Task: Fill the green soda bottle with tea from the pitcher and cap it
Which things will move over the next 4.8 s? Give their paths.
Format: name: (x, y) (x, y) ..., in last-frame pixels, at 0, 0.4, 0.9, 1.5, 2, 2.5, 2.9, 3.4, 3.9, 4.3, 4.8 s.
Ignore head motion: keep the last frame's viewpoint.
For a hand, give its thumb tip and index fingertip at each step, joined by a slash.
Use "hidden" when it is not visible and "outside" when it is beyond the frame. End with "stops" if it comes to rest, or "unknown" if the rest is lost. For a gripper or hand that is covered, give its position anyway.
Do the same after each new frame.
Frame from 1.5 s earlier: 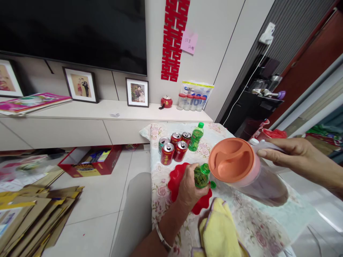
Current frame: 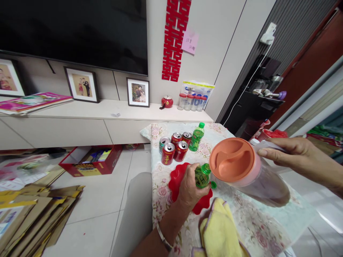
right hand: (255, 153)/(266, 162) (256, 155)/(261, 161) (256, 153)/(263, 160) (256, 153)/(254, 157) stops

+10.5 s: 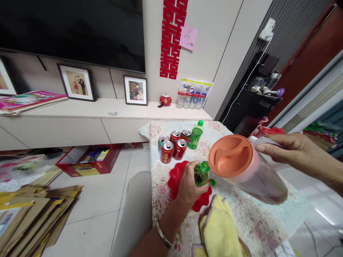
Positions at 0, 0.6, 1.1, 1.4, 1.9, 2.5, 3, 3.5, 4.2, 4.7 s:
clear pitcher with orange lid: (246, 168) (245, 167) (239, 156) (233, 157) stops
green soda bottle: (201, 176) (199, 175) (196, 176) (196, 175) (197, 174) (195, 175) (196, 175) (193, 174) (192, 176) (190, 175)
green bottle cap: (212, 182) (212, 182) (212, 182) (212, 182) (212, 182) (212, 181) (220, 179) (207, 166) (203, 162) (200, 163)
left hand: (206, 181)/(198, 162) (205, 181)/(197, 163) (203, 180)/(194, 162) (202, 179)/(193, 162) (205, 179)/(194, 162) (204, 180)/(192, 163) (204, 180)/(193, 163) (202, 178)/(190, 163) (204, 180)/(192, 162) (199, 176)/(192, 165)
right hand: (256, 150)/(255, 155) (262, 148)/(271, 161) (260, 149)/(259, 162) (251, 155)/(246, 159) (252, 174)/(248, 174) (209, 182)/(209, 179) (216, 180)/(213, 173) (201, 169)/(202, 167) (198, 169)/(195, 168) (201, 168)/(193, 162)

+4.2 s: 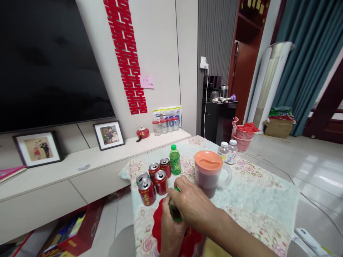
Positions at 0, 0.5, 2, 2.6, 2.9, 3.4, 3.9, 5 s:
green soda bottle: (175, 210) (173, 210) (176, 207) (178, 207) (178, 207) (179, 206) (180, 207) (182, 208)
left hand: (187, 210)/(172, 193) (183, 206)/(173, 196) (183, 206)/(172, 197) (185, 207)/(174, 195) (184, 206)/(172, 194) (185, 205)/(174, 195) (185, 202)/(180, 195) (189, 212)/(182, 196)
right hand: (174, 200)/(171, 201) (175, 200)/(168, 194) (172, 199)/(170, 200) (173, 198)/(168, 191) (173, 196)/(171, 189) (173, 197)/(169, 191) (178, 194)/(179, 197) (184, 198)/(178, 202)

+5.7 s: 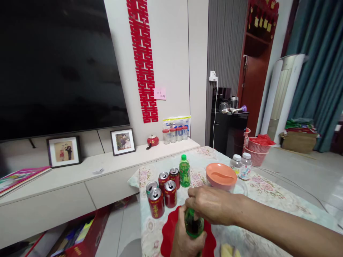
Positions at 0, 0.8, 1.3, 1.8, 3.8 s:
left hand: (201, 233)/(193, 209) (204, 232)/(193, 207) (205, 232)/(193, 206) (206, 232)/(193, 205) (204, 225)/(192, 210)
right hand: (195, 216)/(193, 211) (196, 212)/(195, 211) (201, 215)/(195, 212) (200, 213)/(195, 213) (189, 217)/(185, 209)

